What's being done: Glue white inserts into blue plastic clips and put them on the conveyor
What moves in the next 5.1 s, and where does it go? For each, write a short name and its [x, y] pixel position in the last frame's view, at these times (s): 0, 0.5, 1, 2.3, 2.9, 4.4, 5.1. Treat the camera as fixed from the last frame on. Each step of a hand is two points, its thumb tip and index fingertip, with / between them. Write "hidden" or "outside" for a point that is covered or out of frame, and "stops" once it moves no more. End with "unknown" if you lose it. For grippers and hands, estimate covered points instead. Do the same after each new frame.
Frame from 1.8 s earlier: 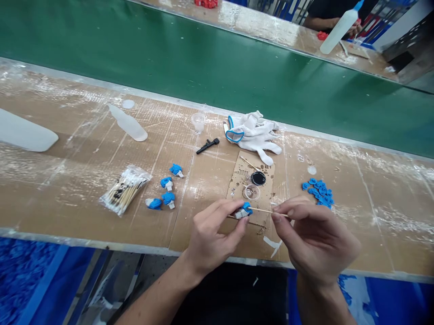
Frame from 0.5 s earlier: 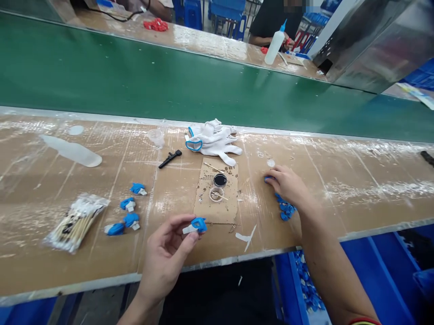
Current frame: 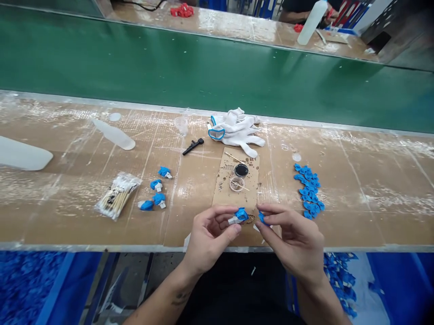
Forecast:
wooden glue swab: [240, 185] [240, 185] [240, 185] [240, 185] [240, 185] [251, 183] [238, 193]
blue clip with white insert: [239, 216] [239, 218] [242, 231] hidden hidden hidden hidden
small blue plastic cap: [262, 217] [248, 221] [247, 235] hidden hidden hidden hidden
blue clip with white insert: [165, 172] [165, 172] [165, 172] [162, 173] hidden [221, 197] [226, 197]
left hand: [242, 225]/[241, 212] [238, 227]/[242, 214] [243, 241]/[252, 234] [170, 171]/[166, 173] unknown
right hand: [260, 225]/[264, 227] [250, 224]/[250, 230] [243, 239]/[241, 211] [327, 268]/[340, 286] [349, 218]/[345, 219] [261, 182]/[267, 183] [246, 193]/[249, 194]

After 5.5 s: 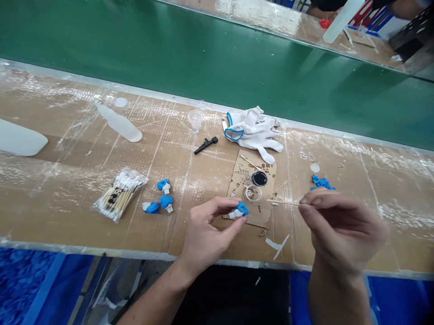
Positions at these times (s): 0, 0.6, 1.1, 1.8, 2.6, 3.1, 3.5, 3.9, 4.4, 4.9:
wooden glue swab: [286, 202] [257, 199] [257, 199] [257, 199] [257, 199] [257, 199] [257, 199] [257, 199] [251, 192] [266, 193]
blue clip with white insert: [239, 211] [224, 217] [242, 228] [255, 243] hidden hidden hidden hidden hidden hidden
small blue plastic cap: hidden hidden [317, 190] [260, 248] hidden hidden hidden hidden hidden hidden
blue clip with white insert: [164, 186] [164, 186] [164, 186] [164, 186] [164, 186] [180, 196] [193, 204] [210, 215] [223, 208] [230, 209]
left hand: [244, 216]/[243, 207] [230, 221]/[227, 211] [246, 237]/[245, 223] [261, 259]/[264, 245] [189, 231]/[187, 214] unknown
right hand: [294, 203]/[305, 208] [344, 203]/[342, 198] [316, 189]/[313, 191] [260, 247]/[264, 249] unknown

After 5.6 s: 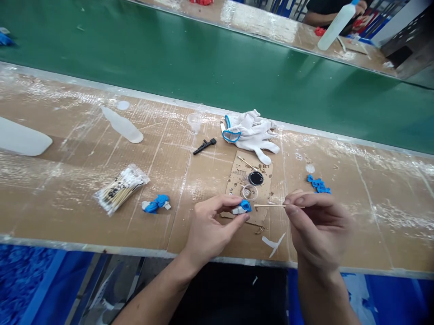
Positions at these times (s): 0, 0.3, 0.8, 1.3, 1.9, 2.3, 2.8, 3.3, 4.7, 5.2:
wooden glue swab: [270, 206] [263, 207] [266, 209] [259, 193] [256, 198] stops
blue clip with white insert: [243, 208] [243, 208] [243, 210] [236, 212] [230, 219] [248, 228] [251, 234] [258, 252] hidden hidden
small blue plastic cap: hidden hidden hidden hidden [320, 177] [288, 232] [256, 239] [262, 255] hidden hidden
blue clip with white insert: [163, 201] [163, 201] [163, 201] [163, 201] [163, 201] [163, 201] [163, 201] [163, 201] [164, 196] [177, 196]
left hand: [247, 214]/[246, 204] [249, 215]/[246, 204] [249, 216]/[246, 207] [238, 219]/[235, 210] [234, 224]/[230, 212] [252, 237]/[248, 222] [253, 247]/[257, 228] [258, 262]/[266, 252] [166, 200]/[166, 192] [185, 198]/[172, 196]
right hand: [285, 205]/[298, 206] [277, 206]/[287, 208] [283, 207]/[293, 210] [261, 199]/[261, 194] [316, 179]/[312, 180] [290, 231]/[282, 224] [262, 240]/[256, 243] [264, 260]/[263, 226] unknown

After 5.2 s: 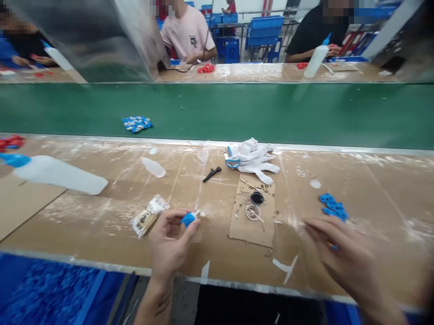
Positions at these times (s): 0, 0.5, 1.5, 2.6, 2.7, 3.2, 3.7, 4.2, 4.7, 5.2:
wooden glue swab: [257, 216] [252, 217] [266, 211] [256, 222] [255, 223] [267, 212] [259, 216] stops
blue clip with white insert: [190, 218] [201, 224] [237, 225] [247, 226] [246, 226] [241, 226] [233, 226] [241, 234] [243, 238] [256, 248]
small blue plastic cap: hidden hidden hidden hidden hidden hidden hidden [291, 224] [291, 224] [286, 259]
left hand: [196, 220]/[186, 219] [211, 220]/[206, 207] [241, 229]/[237, 222] [250, 232]/[249, 221] [249, 232]/[249, 221] [244, 231]/[244, 222] [236, 232]/[229, 222] [246, 238]/[240, 227] [246, 244]/[243, 231] [260, 257]/[259, 241]

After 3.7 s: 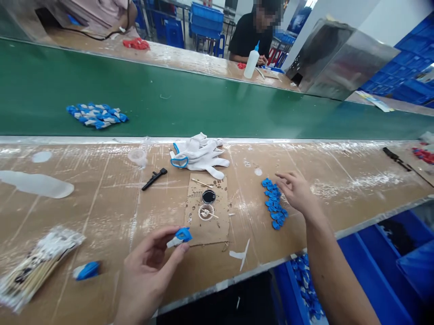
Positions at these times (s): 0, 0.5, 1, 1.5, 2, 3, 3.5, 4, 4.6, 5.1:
blue clip with white insert: [180, 237] [189, 242] [192, 245] [208, 250] [209, 252] [237, 273] hidden hidden hidden hidden
small blue plastic cap: hidden [241, 211] [241, 211] [237, 248] [218, 252] [240, 268] hidden hidden hidden hidden
bunch of blue and white clips: [97, 115] [97, 115] [97, 115] [97, 115] [97, 115] [97, 115] [97, 115] [181, 123] [183, 119] [194, 116]
left hand: [185, 241]/[177, 232] [195, 245]/[189, 234] [197, 250]/[193, 237] [212, 258]/[211, 241] [214, 260]/[214, 247] [233, 279]/[245, 274] [151, 120]/[148, 108] [177, 135]/[176, 110] [180, 123]/[181, 117] [187, 118]/[186, 113]
right hand: [277, 181]/[273, 177] [262, 187]/[257, 186] [243, 224]/[235, 224] [237, 255]/[238, 257] [226, 256]/[222, 261] [240, 289]/[228, 256] unknown

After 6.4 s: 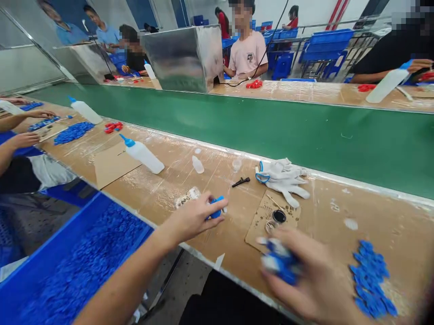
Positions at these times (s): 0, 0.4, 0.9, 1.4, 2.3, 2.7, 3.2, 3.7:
bunch of blue and white clips: [279, 260] [221, 207] [225, 204] stops
blue clip with white insert: hidden hidden [200, 215] [199, 214] [243, 222] [244, 218] [254, 219] [259, 226]
left hand: [220, 211]/[227, 199] [220, 205]/[227, 194] [201, 213]/[210, 200] [199, 218]/[202, 212] [242, 228]/[241, 220] [250, 231]/[249, 223] [252, 227]/[258, 211] [258, 233]/[257, 226]

